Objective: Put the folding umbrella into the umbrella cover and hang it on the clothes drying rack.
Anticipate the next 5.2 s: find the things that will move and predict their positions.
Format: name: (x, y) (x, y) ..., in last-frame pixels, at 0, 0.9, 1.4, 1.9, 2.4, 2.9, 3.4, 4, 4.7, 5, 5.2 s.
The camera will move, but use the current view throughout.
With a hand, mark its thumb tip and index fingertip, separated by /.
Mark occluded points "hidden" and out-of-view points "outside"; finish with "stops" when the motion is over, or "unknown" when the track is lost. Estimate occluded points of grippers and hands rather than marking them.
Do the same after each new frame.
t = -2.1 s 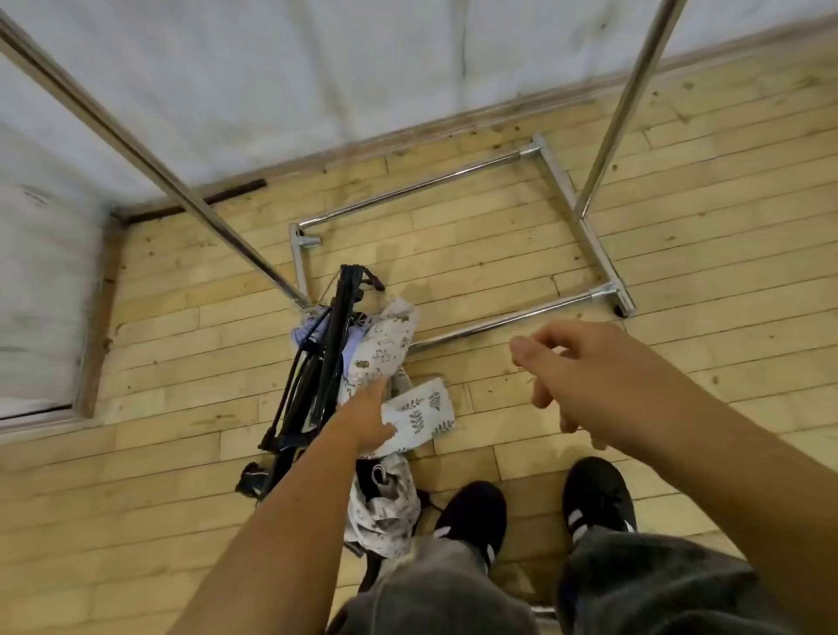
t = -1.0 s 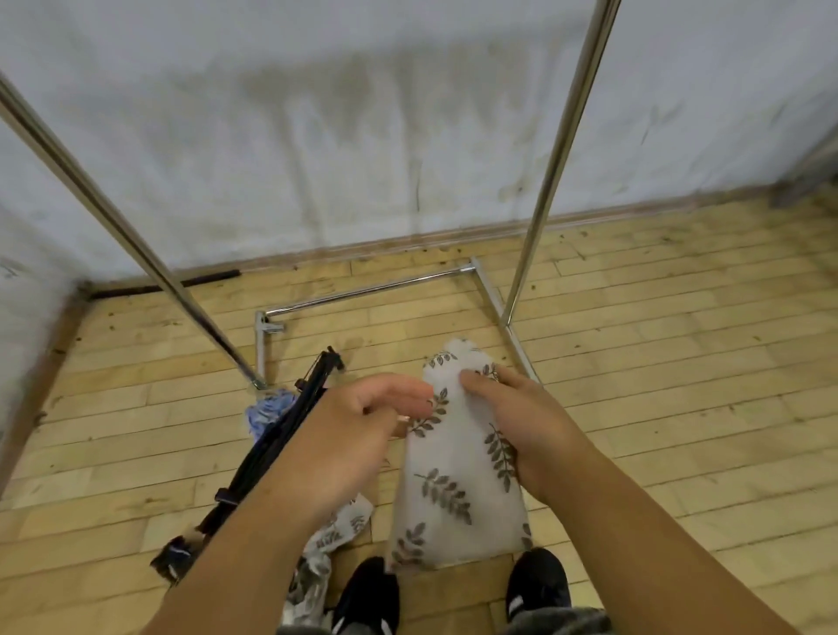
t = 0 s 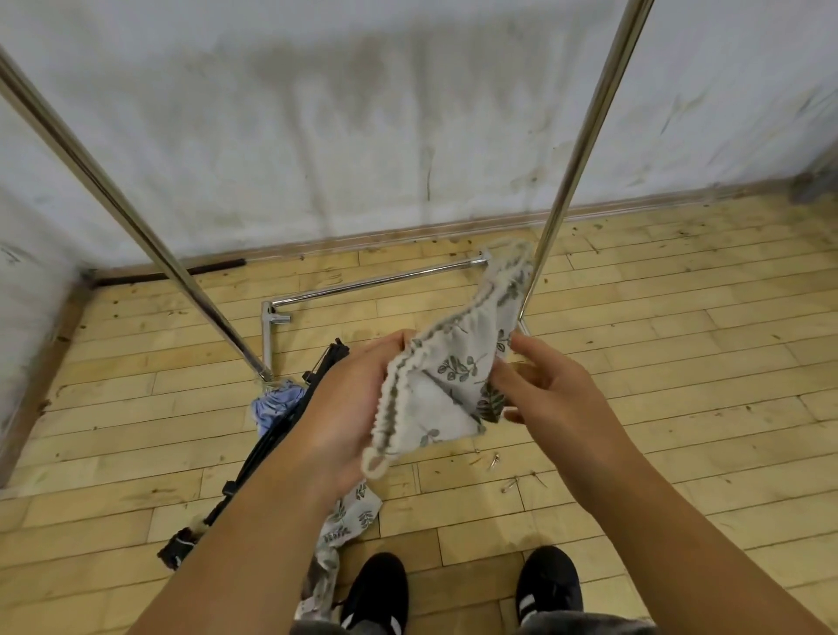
white leaf-print drawstring bag: (452, 373) (441, 429) (405, 426) (413, 456) (424, 455) (416, 427) (474, 460) (446, 419) (410, 465) (366, 470) (349, 474)
black hand pump with hose: (291, 419) (291, 419) (291, 419) (291, 419) (291, 419) (291, 419) (291, 419) (291, 419) (291, 419) (277, 401) (286, 394)
small thin metal needle: hidden (537, 478) (537, 478) (537, 478) (528, 471) (483, 394) hidden hidden hidden hidden hidden
left hand: (415, 351)/(441, 380) (476, 368)/(473, 379) (419, 381)/(423, 376) (427, 442)/(426, 439) (427, 435)/(435, 436) (428, 382)/(424, 394) (470, 396)/(465, 366) (383, 370)/(392, 345) (267, 480)/(255, 459) (288, 482)/(275, 448) (296, 470)/(266, 447)
right hand: (481, 356)/(481, 346) (535, 354)/(532, 354) (541, 446)/(541, 442) (534, 477)/(535, 468) (530, 469)/(529, 468) (468, 361)/(462, 362) (467, 371)/(444, 381) (505, 402)/(475, 339) (441, 464)/(415, 370) (403, 469)/(378, 378) (391, 475)/(365, 385)

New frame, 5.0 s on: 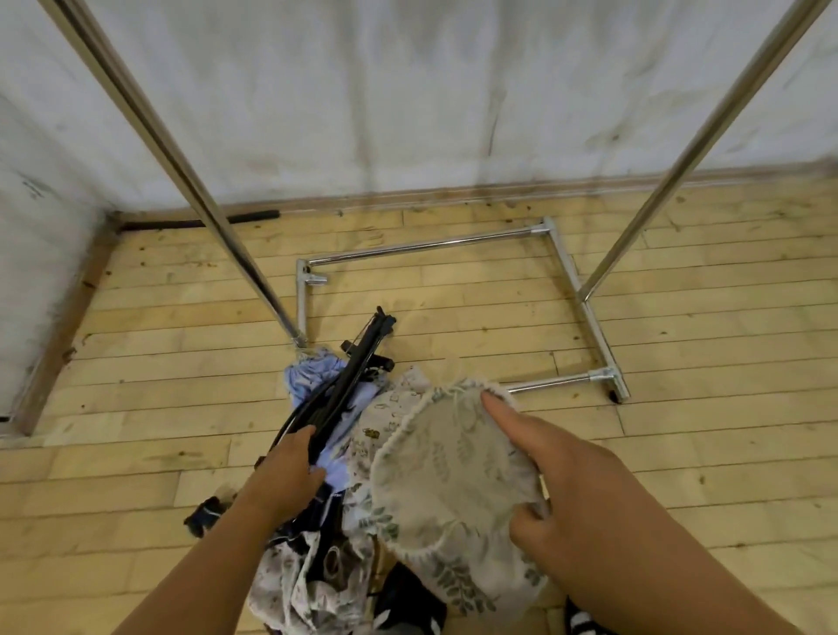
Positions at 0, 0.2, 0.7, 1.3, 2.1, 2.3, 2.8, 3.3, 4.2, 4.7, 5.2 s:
white leaf-print drawstring bag: (456, 495) (433, 497) (457, 501) (547, 571) (621, 502) (643, 493) (583, 438) (551, 448) (566, 449) (595, 451) (592, 493)
black hand pump with hose: (340, 393) (343, 388) (348, 383) (580, 186) outside outside outside outside outside (738, 285) (663, 262)
left hand: (325, 466)/(311, 426) (334, 452)/(300, 423) (345, 446)/(327, 429) (467, 350)/(458, 307) (588, 434)/(549, 424) (598, 478)/(555, 450) (462, 381)/(525, 363) (436, 362)/(466, 343) (470, 361)/(496, 297) (533, 390)/(589, 309) (498, 374)/(517, 345)
right hand: (502, 496)/(472, 375) (485, 502)/(454, 381) (507, 494)/(472, 383) (533, 479)/(523, 370) (685, 325)/(664, 312) (742, 303)/(670, 321) (810, 290)/(675, 296) (714, 333)/(674, 332) (645, 380)/(647, 345) (632, 424)/(632, 406) (620, 390)/(635, 352)

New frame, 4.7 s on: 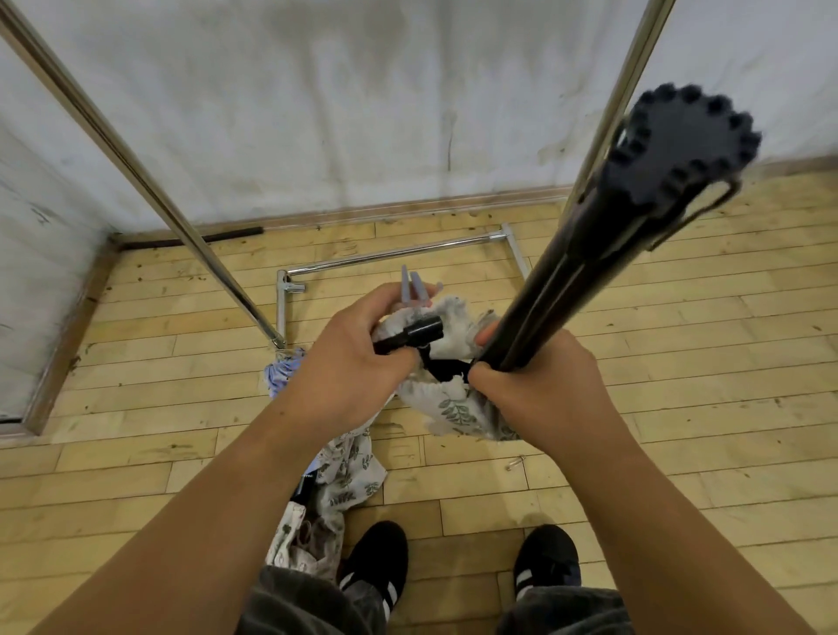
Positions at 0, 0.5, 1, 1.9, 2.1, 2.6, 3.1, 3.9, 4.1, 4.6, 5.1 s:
white leaf-print drawstring bag: (452, 393) (449, 423) (436, 402) (439, 385) (434, 413) (474, 454) (444, 399) (439, 420) (464, 418) (458, 390) (441, 386)
black hand pump with hose: (576, 268) (505, 253) (514, 277) (506, 293) (491, 302) (467, 313) (373, 314) (451, 374) (443, 342) (476, 312) (490, 314)
left hand: (411, 351)/(440, 288) (396, 344)/(413, 322) (395, 337)/(387, 317) (374, 310)/(377, 357) (408, 301)/(413, 353) (487, 377)/(493, 300) (428, 320)/(420, 307) (441, 406)/(457, 340) (454, 377)/(444, 292) (433, 331)/(448, 293) (387, 324)/(413, 305)
right hand: (480, 372)/(483, 360) (445, 340)/(455, 313) (439, 336)/(458, 316) (448, 339)/(463, 324) (435, 345)/(459, 317) (452, 369)/(456, 324) (524, 346)/(528, 307) (477, 317)/(466, 330) (483, 313)/(473, 321) (442, 335)/(450, 290) (480, 309)/(480, 279)

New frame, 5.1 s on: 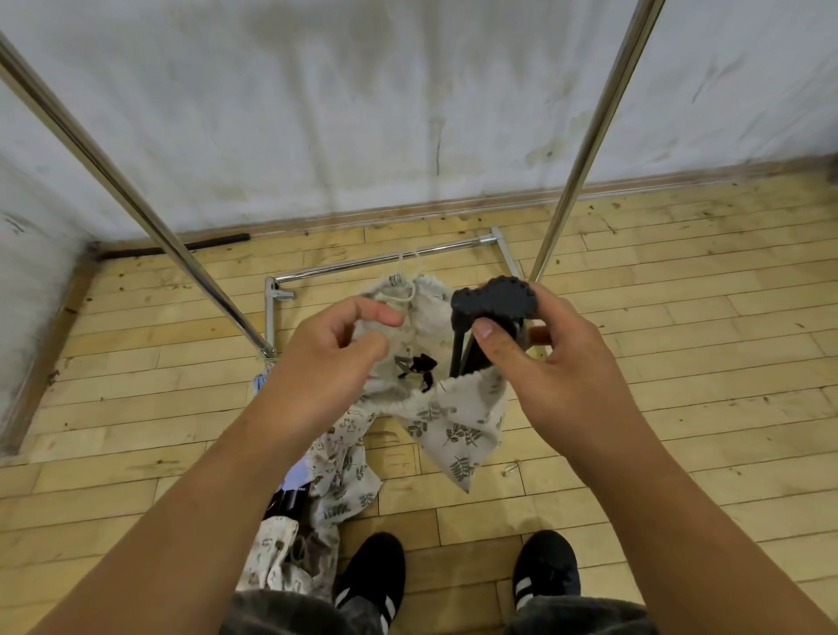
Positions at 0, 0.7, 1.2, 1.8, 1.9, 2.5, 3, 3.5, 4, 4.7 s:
white leaf-print drawstring bag: (439, 399) (437, 386) (431, 393) (429, 401) (430, 399) (438, 405) (484, 404) (476, 388) (448, 434) (400, 436)
black hand pump with hose: (488, 325) (489, 327) (486, 330) (487, 326) (491, 321) (497, 321) (501, 318) (477, 331) (453, 370) (417, 377)
left hand: (381, 335)/(408, 315) (390, 326)/(361, 316) (372, 321)/(375, 323) (366, 314)/(373, 306) (363, 324)/(379, 284) (393, 305)/(399, 325) (476, 393)/(462, 380) (468, 381)/(454, 394) (411, 346)/(416, 386) (388, 352)/(418, 341)
right hand: (478, 319)/(477, 288) (482, 325)/(480, 279) (485, 327)/(480, 280) (486, 318)/(483, 281) (490, 313)/(486, 278) (495, 316)/(491, 284) (491, 317)/(498, 290) (474, 339)/(474, 299) (439, 374)/(428, 345) (408, 388)/(372, 322)

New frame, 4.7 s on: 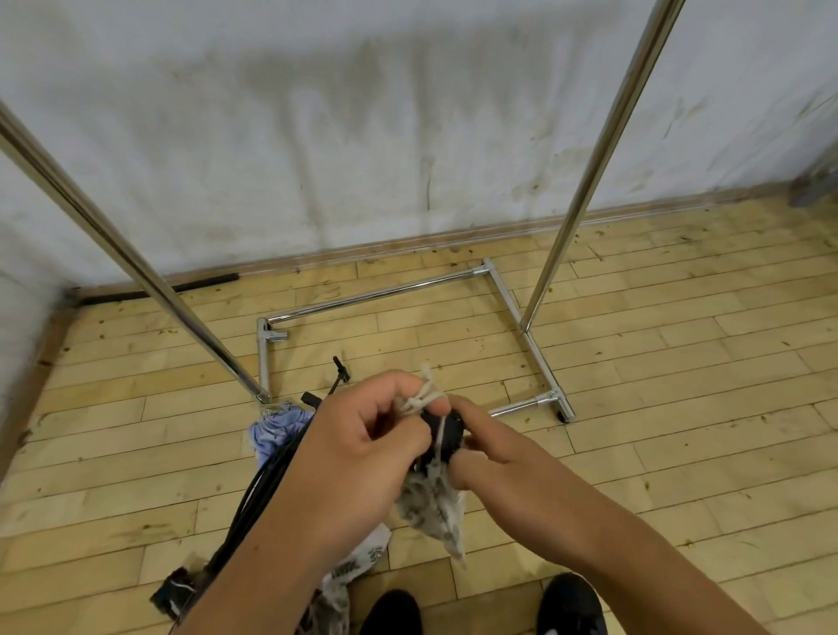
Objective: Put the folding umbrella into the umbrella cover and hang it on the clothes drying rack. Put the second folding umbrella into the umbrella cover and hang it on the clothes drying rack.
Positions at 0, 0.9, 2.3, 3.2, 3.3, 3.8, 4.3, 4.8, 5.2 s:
white leaf-print drawstring bag: (432, 504) (361, 396) hidden (141, 188) stops
black hand pump with hose: (443, 435) hidden outside outside hidden hidden hidden hidden hidden
cream cartoon-print drawstring bag: (332, 488) (332, 488) (332, 488) (332, 488) (332, 488) (332, 488) (371, 451) (396, 434) (387, 425)
small metal inflation needle: (524, 505) (524, 505) (524, 505) (524, 505) (524, 505) (524, 505) (524, 505) (514, 499) (530, 488)
left hand: (424, 420)/(460, 411) (380, 419)/(412, 388) unknown
right hand: (444, 456)/(404, 388) (357, 475)/(323, 456) unknown

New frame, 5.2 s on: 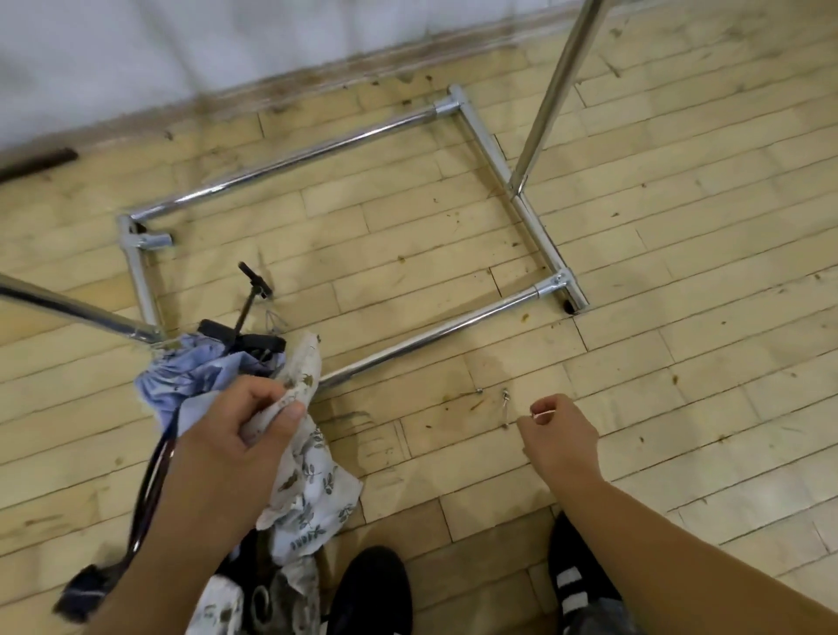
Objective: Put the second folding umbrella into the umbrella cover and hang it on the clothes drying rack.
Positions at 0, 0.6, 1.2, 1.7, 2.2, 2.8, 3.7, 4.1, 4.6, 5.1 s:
cream cartoon-print drawstring bag: (288, 406) (220, 546) (583, 625) (535, 593) outside (497, 507) (456, 554) (356, 602) (377, 572) (378, 532)
glossy black hand pump with hose: (157, 471) (157, 471) (157, 471) (157, 471) (157, 471) (164, 473) (174, 475) (195, 487) (210, 529) outside
right hand: (522, 416)/(529, 407) (447, 587)/(427, 423) (790, 493)/(700, 480) outside/(743, 443) unknown

